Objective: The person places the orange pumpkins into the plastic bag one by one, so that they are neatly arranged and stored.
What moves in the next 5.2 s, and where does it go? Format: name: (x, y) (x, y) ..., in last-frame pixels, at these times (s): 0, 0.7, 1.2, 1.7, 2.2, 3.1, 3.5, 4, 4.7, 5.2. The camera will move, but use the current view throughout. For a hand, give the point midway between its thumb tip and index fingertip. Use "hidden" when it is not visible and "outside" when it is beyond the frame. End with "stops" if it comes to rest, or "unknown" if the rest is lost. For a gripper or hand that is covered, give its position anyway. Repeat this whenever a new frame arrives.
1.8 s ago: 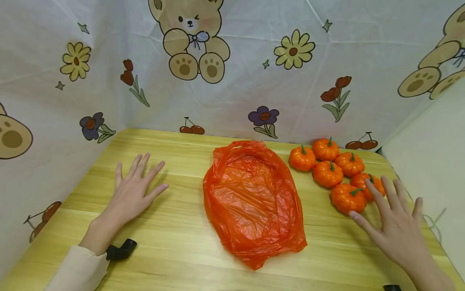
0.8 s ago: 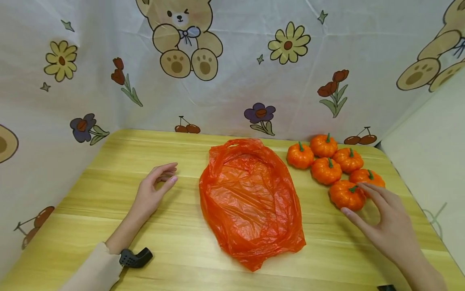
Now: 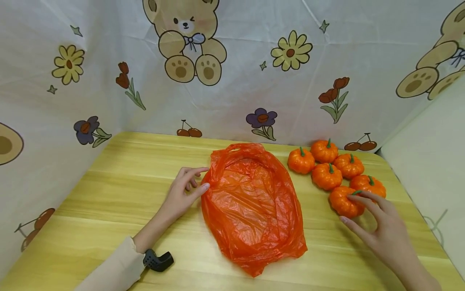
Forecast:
small orange pumpkin: (346, 202) (347, 205) (346, 205) (351, 205) (365, 184) (335, 165) (310, 158) (284, 150) (256, 162) (236, 182)
left hand: (211, 178) (214, 188) unknown
right hand: (350, 210) (354, 204) (352, 206) (359, 206) (375, 186) (344, 167) (317, 160) (292, 151) (262, 164) (241, 184)

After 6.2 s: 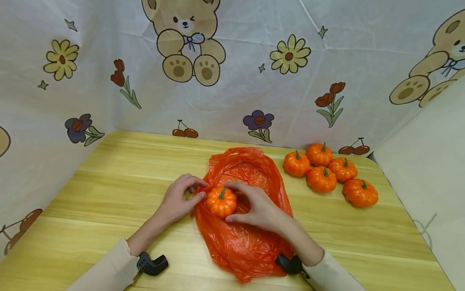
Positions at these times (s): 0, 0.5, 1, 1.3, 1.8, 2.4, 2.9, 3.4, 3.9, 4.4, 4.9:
small orange pumpkin: (360, 192) (360, 192) (360, 192) (360, 192) (360, 192) (360, 192) (360, 192) (360, 192) (360, 192) (366, 194) (375, 188)
right hand: (228, 203) (232, 196) (249, 181) (261, 174) (275, 167) (314, 170) (351, 175) (363, 177) (365, 183) (362, 188) (373, 183)

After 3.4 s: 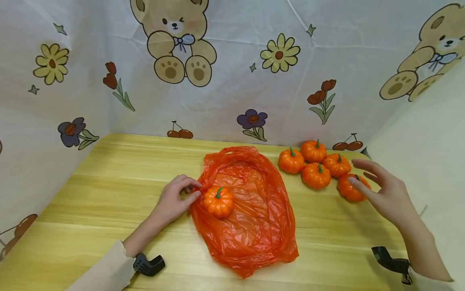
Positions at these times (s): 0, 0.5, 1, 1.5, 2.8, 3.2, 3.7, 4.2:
small orange pumpkin: (353, 188) (353, 188) (354, 188) (362, 181) (344, 176) (334, 178) (316, 184) (299, 194)
right hand: (356, 173) (358, 178) (356, 184) (366, 178) (342, 173) (332, 176) (316, 183) (298, 192)

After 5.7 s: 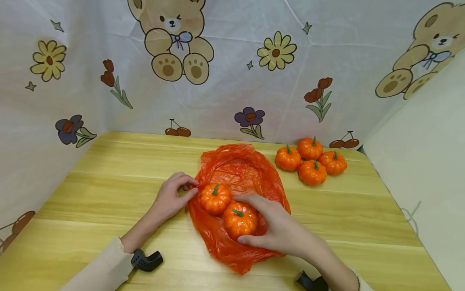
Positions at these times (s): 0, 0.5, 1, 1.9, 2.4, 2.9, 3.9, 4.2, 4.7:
small orange pumpkin: (240, 220) (232, 227) stops
right hand: (238, 220) (228, 228) (230, 228) (253, 201) (274, 179) (289, 171) (320, 161) (321, 163) (316, 170)

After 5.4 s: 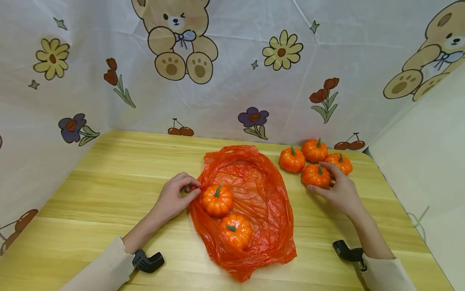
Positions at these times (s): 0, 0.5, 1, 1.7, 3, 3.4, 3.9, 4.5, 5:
small orange pumpkin: (316, 177) (320, 172) (320, 171) (319, 168) (266, 149) (248, 151) (235, 165) (230, 173) (231, 175)
right hand: (319, 175) (324, 171) (324, 168) (323, 165) (268, 147) (249, 150) (236, 165) (231, 172) (237, 165)

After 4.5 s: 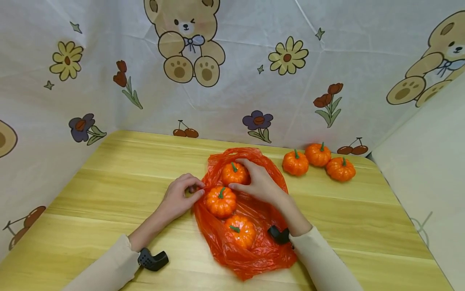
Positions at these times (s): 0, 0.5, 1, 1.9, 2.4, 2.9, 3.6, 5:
small orange pumpkin: (340, 169) (340, 169) (340, 169) (340, 169) (340, 169) (340, 169) (344, 168) (350, 161)
right hand: (235, 173) (241, 167) (259, 155) (307, 148) (334, 145) (353, 150) (343, 161) (348, 155)

